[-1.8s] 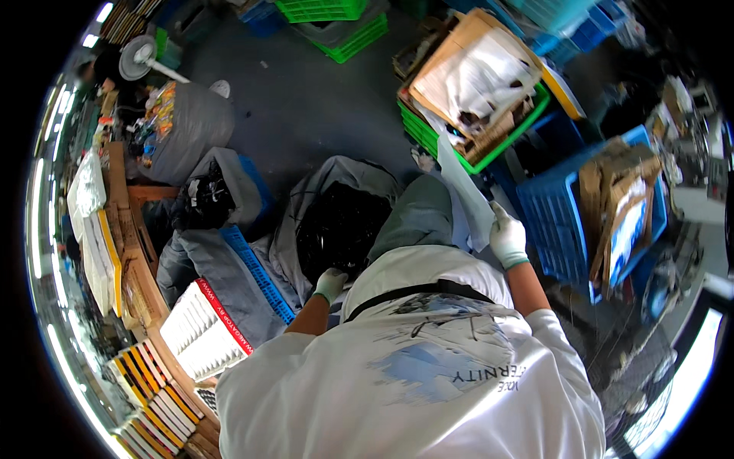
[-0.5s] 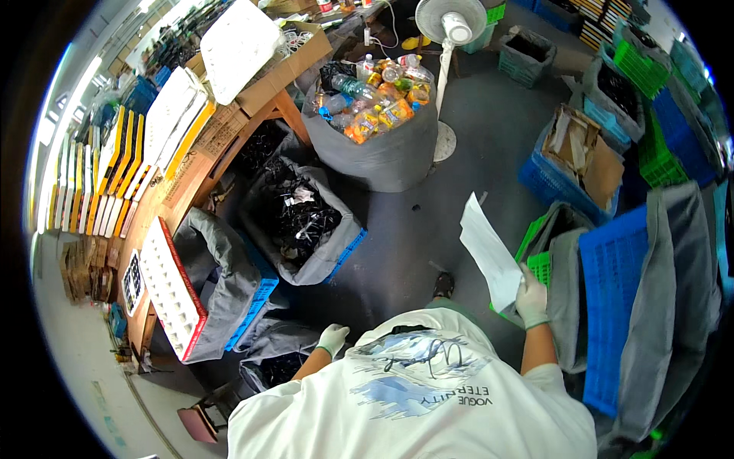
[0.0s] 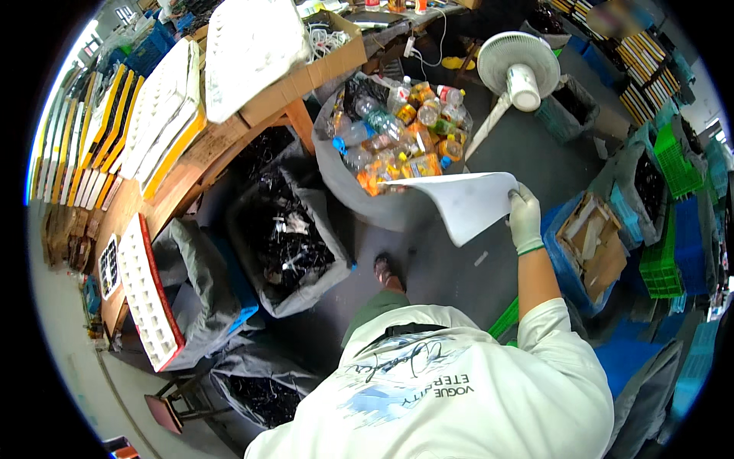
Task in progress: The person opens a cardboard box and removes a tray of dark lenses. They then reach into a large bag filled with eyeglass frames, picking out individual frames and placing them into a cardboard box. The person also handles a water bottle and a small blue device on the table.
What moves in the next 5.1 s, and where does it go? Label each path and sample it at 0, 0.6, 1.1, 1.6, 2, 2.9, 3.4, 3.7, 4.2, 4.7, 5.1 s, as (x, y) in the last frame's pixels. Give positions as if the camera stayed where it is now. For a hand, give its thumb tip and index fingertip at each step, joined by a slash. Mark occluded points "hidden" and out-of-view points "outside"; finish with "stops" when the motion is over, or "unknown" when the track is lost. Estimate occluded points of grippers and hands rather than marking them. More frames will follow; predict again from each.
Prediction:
white sheet of paper: (464, 201) (445, 30) (386, 10) (371, 16) hidden hidden hidden hidden hidden hidden hidden
left hand: (330, 382)/(328, 381) (310, 261)/(312, 260) (394, 309)/(392, 310) (421, 321)/(420, 323) (477, 350)/(476, 351) (408, 403)/(414, 399) (426, 434)/(431, 427) outside outside outside outside/(251, 458)
right hand: (511, 191)/(504, 185) (479, 51)/(477, 45) (399, 21)/(394, 13) (377, 31)/(374, 20) (410, 154)/(397, 136) (321, 305)/(321, 303) (270, 424)/(270, 421) (297, 448)/(296, 443) (271, 396)/(273, 393) (285, 429)/(292, 426) (274, 458)/(277, 453)

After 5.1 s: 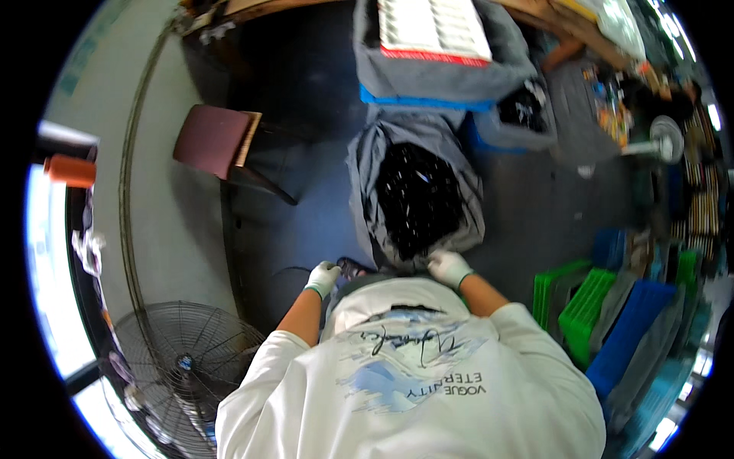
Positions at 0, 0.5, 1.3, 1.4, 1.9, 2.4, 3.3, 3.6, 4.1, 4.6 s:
left hand: (338, 267)/(334, 265) (313, 269)/(307, 269) (257, 189)/(257, 193) (252, 196)/(252, 200) (241, 151)/(241, 154) outside (257, 10)/(244, 17) (248, 12)/(235, 19) outside (337, 20)/(340, 27)
right hand: (429, 263)/(430, 258) (475, 326)/(473, 329) (385, 168)/(389, 166) (373, 143)/(377, 142) (349, 16)/(351, 17) outside outside outside (345, 28)/(346, 34) (293, 105)/(296, 112)

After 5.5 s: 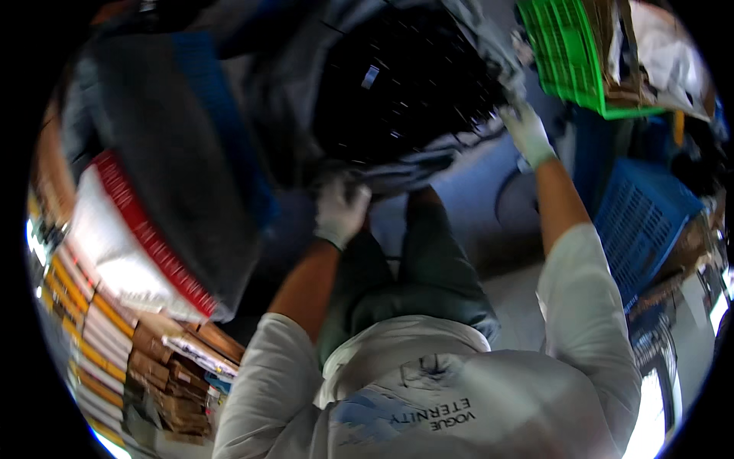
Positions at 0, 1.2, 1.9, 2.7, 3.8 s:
tangled bunch of black eyeglass frames: (404, 86) (399, 101) stops
left hand: (364, 192)/(344, 178) (340, 152)/(330, 163) (351, 134)/(358, 135) (338, 166)/(337, 164) (342, 146)/(352, 146)
right hand: (502, 117)/(508, 102) (454, 86)/(468, 81) (444, 82)/(448, 88) (496, 124)/(496, 119) (469, 96)/(466, 91)

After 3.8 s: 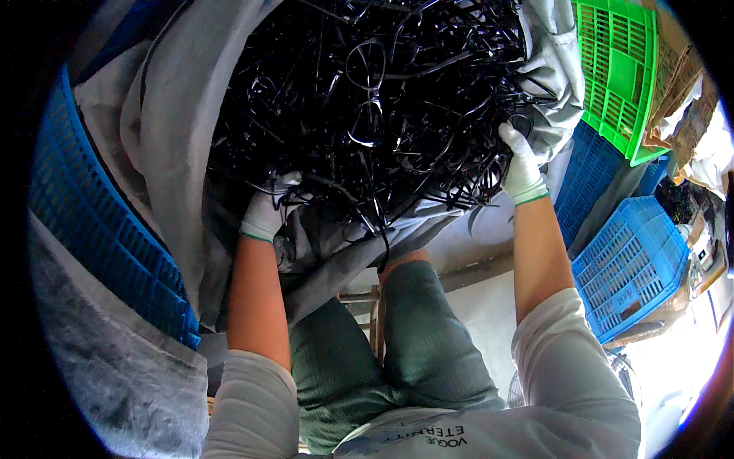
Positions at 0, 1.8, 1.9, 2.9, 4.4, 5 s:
tangled bunch of black eyeglass frames: (378, 120) (407, 153) (408, 157) (488, 374) hidden hidden
left hand: (283, 174)/(297, 171) (306, 205)/(326, 189) (306, 209)/(327, 192) (361, 411)/(391, 371) unknown
right hand: (503, 127)/(490, 110) (539, 183)/(501, 140) (540, 186)/(500, 143) (604, 336)/(576, 298) unknown

